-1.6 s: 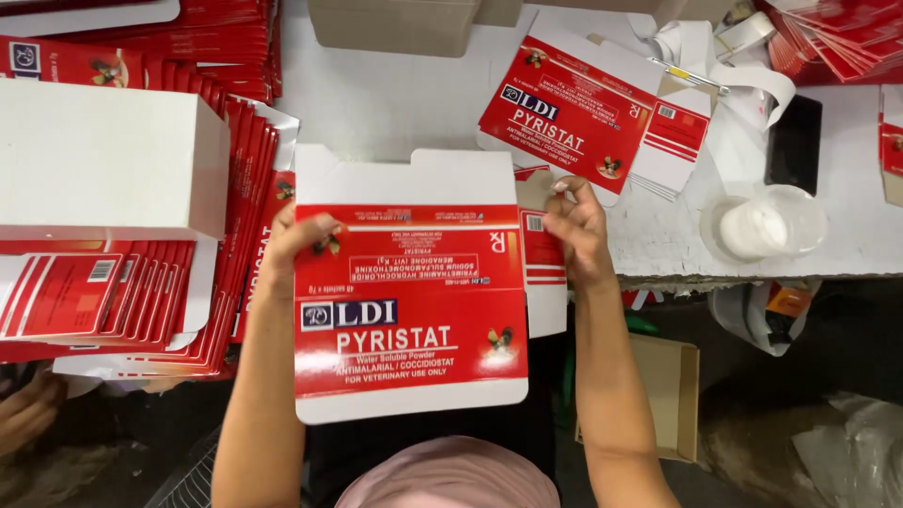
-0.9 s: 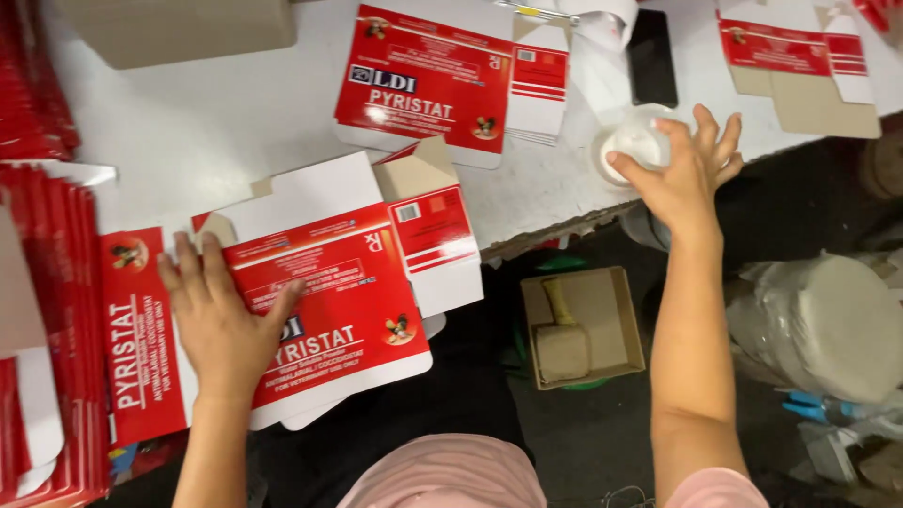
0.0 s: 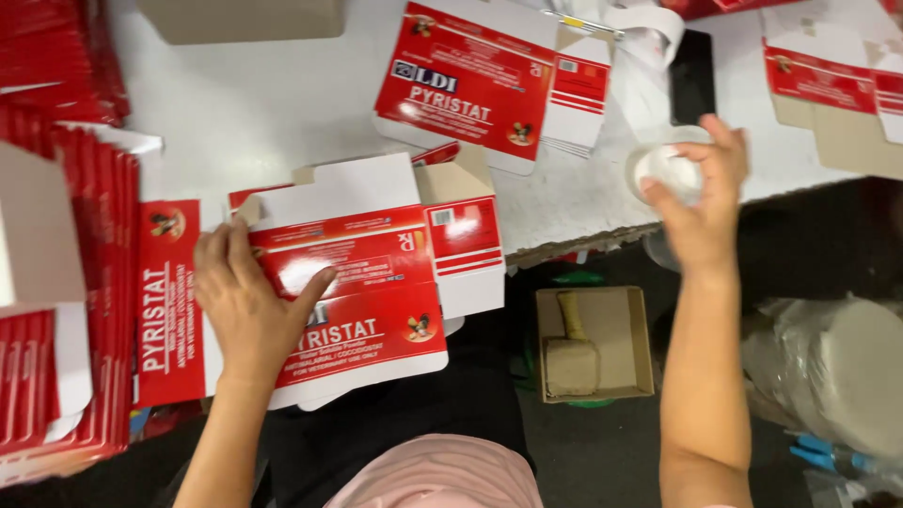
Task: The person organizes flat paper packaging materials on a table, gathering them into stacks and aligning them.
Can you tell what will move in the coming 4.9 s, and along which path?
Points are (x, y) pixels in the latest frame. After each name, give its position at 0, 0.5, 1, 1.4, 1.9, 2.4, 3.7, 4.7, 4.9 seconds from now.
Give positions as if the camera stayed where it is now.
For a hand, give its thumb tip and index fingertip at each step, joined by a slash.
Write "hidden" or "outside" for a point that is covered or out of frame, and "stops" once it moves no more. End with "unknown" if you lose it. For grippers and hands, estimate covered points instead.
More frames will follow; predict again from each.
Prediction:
red and white Pyristat flat carton: (360, 271) (358, 282) (358, 286) (343, 290) (350, 303) (340, 300) (373, 286) (421, 339) (421, 339)
red and white Pyristat flat carton: (483, 82) (483, 82) (483, 82) (483, 82) (483, 82) (483, 82) (483, 82) (515, 11) (462, 14)
left hand: (331, 274)/(240, 223) (334, 276)/(251, 230) (331, 276)/(244, 234) (327, 273)/(239, 237) (250, 247)/(240, 216) (292, 248)/(244, 218) (349, 245)/(260, 190) (375, 262)/(353, 220) (375, 262)/(354, 221)
right hand: (629, 190)/(658, 161) (465, 219)/(479, 176) (317, 268)/(302, 212) (334, 248)/(323, 206) (466, 174)/(519, 97) (379, 180)/(360, 131) (452, 185)/(480, 129) (661, 18)/outside (631, 56)/(701, 11)

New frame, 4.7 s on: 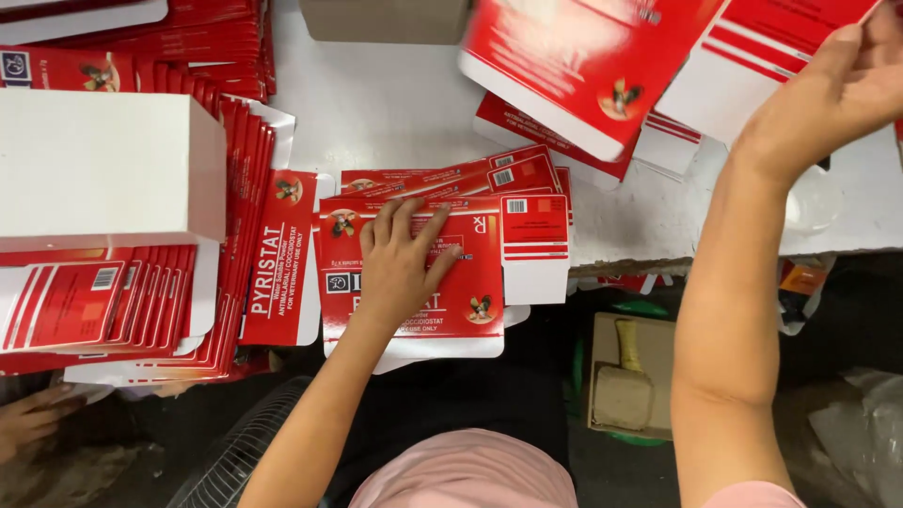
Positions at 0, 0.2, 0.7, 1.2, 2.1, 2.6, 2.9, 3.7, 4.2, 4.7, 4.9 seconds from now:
red and white Pyristat flat carton: (635, 28) (578, 27) (411, 258) (467, 290) (418, 265) (396, 254) (397, 232) (398, 240) (402, 245) (445, 227) (509, 222)
left hand: (458, 249)/(445, 207) (457, 249)/(446, 208) (294, 227)/(322, 225) (348, 202)/(367, 225) (270, 218)/(355, 209) (367, 302)/(402, 283) (375, 306)/(408, 289) (354, 427)/(379, 413) (428, 360)/(449, 349) (446, 356)/(467, 351) (360, 352)/(366, 356)
right hand: (797, 45)/outside (755, 82)/(843, 43) (558, 206)/(603, 137) (570, 203)/(574, 149) (562, 200)/(608, 156) (548, 203)/(612, 158) (538, 201)/(598, 158) (544, 203)/(595, 163) (546, 206)/(593, 164) (597, 178)/(571, 160) (605, 179)/(580, 164)

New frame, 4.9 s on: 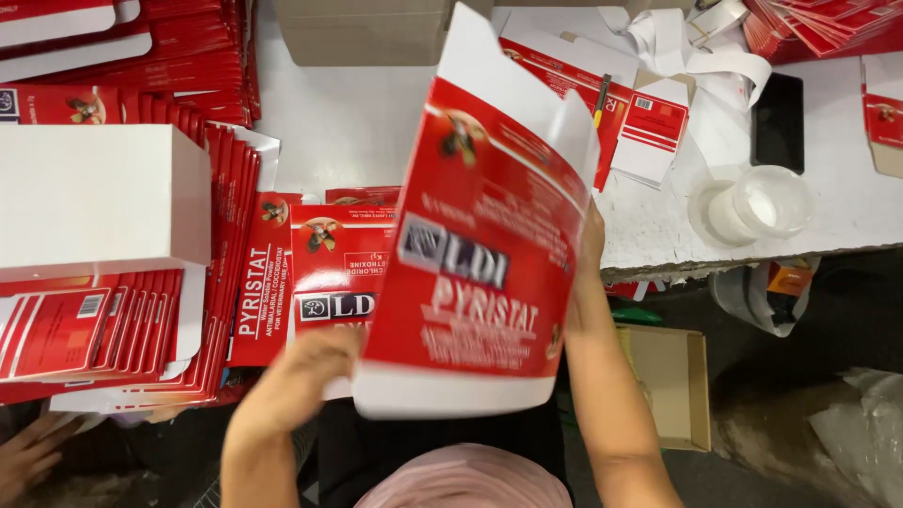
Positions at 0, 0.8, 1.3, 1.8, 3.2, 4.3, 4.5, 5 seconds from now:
red and white Pyristat flat carton: (494, 233) (420, 303) (428, 275) (425, 274) (428, 282) (406, 277) (403, 280) (417, 288)
left hand: (349, 367)/(355, 371) (315, 253)/(324, 255) (393, 271)/(333, 216) (398, 273)/(334, 222) (403, 272)/(339, 228) (393, 263)/(325, 238) (347, 252)/(316, 228) (331, 238)/(333, 232)
right hand: (582, 187)/(559, 174) (525, 221)/(539, 169) (527, 230)/(569, 161) (733, 219)/(779, 196) (530, 228)/(544, 187) (448, 219)/(462, 163) (496, 198)/(537, 133) (495, 199)/(506, 150)

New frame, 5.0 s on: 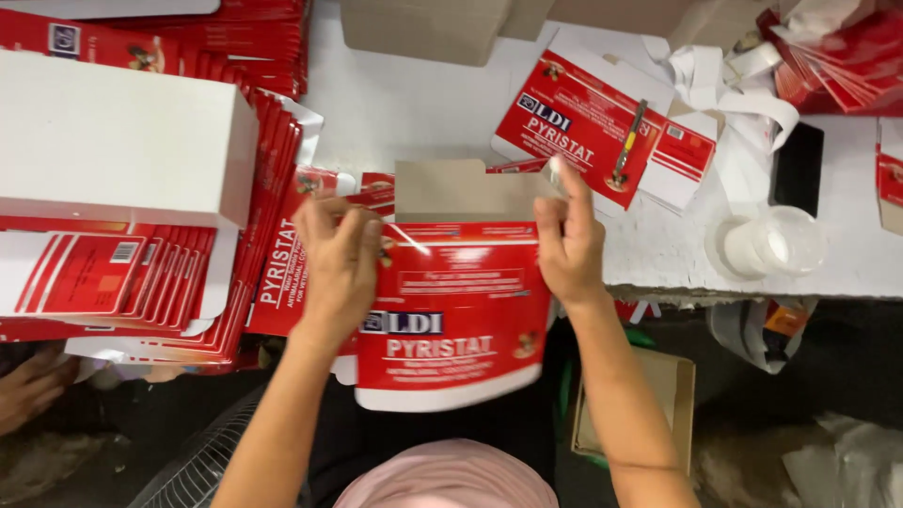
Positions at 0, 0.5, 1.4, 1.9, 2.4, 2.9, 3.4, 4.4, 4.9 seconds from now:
red and white Pyristat flat carton: (454, 285) (441, 283) (441, 316) (446, 289) stops
yellow and silver utility knife: (629, 140) (629, 140) (629, 140) (603, 157) (577, 173) (574, 167) (600, 157) (432, 127) (404, 110)
left hand: (375, 225)/(375, 219) (428, 259)/(362, 207) (409, 237)/(382, 212) (443, 247)/(373, 183) (443, 247)/(376, 187) (444, 246)/(378, 190) (443, 247)/(378, 192) (444, 246)/(378, 193) (449, 250)/(385, 194)
right hand: (536, 208)/(556, 161) (479, 203)/(480, 158) (573, 210)/(587, 156) (586, 159)/(654, 114) (603, 145)/(646, 95) (586, 178)/(583, 125) (601, 171)/(621, 109) (448, 142)/(498, 76) (638, 123)/(724, 94)

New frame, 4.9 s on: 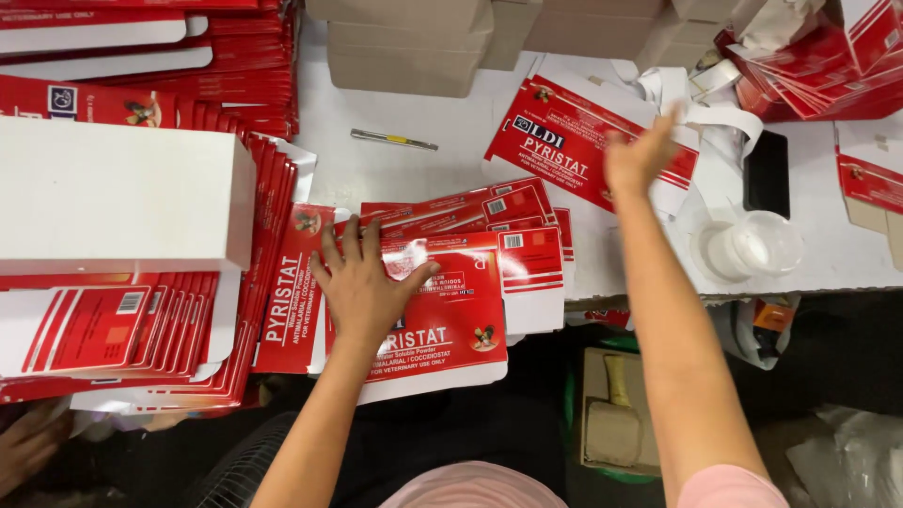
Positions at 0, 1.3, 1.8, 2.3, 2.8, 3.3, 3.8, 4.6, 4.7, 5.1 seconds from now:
red and white Pyristat flat carton: (586, 138) (397, 295) (468, 309) (411, 319) (432, 284) (438, 295) (442, 290) (425, 289) (428, 286) (460, 315)
left hand: (436, 270)/(370, 221) (289, 256)/(300, 229) (355, 232)/(380, 261) (298, 244)/(298, 232) (399, 274)/(342, 230) (422, 287)/(359, 235) (422, 286)/(354, 238) (391, 268)/(346, 249) (363, 266)/(343, 240) (374, 263)/(378, 247)
right hand: (604, 134)/(679, 103) (528, 233)/(580, 175) (571, 227)/(533, 197) (533, 244)/(526, 212) (535, 247)/(580, 183) (546, 255)/(564, 203) (506, 254)/(516, 205) (505, 225)/(539, 173) (526, 217)/(582, 157) (537, 225)/(579, 169)

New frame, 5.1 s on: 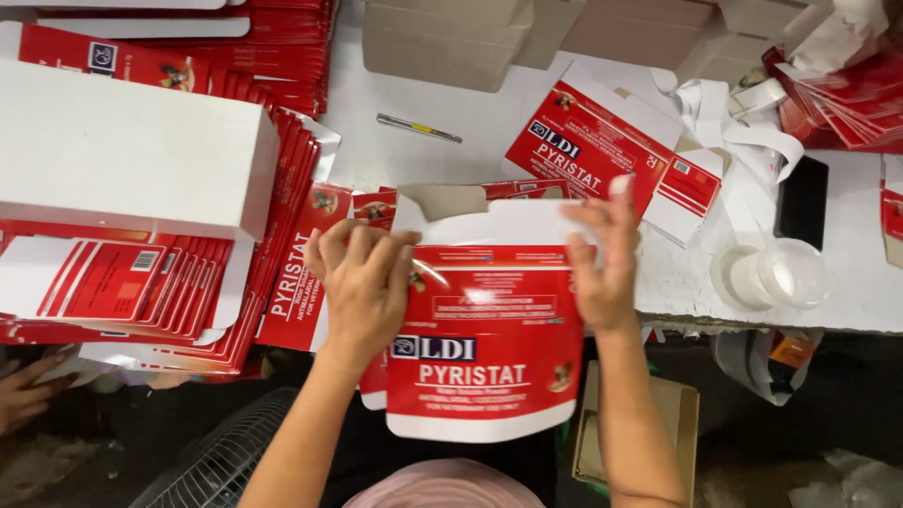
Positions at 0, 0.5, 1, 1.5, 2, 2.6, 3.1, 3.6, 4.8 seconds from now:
red and white Pyristat flat carton: (483, 310) (453, 287) (447, 291) (446, 303) (446, 300) (457, 301) stops
red and white Pyristat flat carton: (607, 148) (607, 148) (607, 148) (607, 148) (607, 148) (625, 159) (630, 68) (440, 298) (455, 279)
left hand: (405, 247)/(411, 232) (433, 267)/(375, 212) (440, 272)/(365, 204) (424, 248)/(380, 213) (474, 275)/(469, 222) (491, 291)/(486, 250) (470, 278)/(463, 251) (337, 226)/(372, 212) (434, 280)/(374, 208)
right hand: (574, 228)/(627, 176) (482, 202)/(478, 157) (585, 230)/(632, 194) (551, 224)/(575, 187) (678, 164)/(762, 161) (691, 190)/(774, 164) (777, 171)/(812, 134) (577, 232)/(617, 174) (752, 275)/(795, 270)

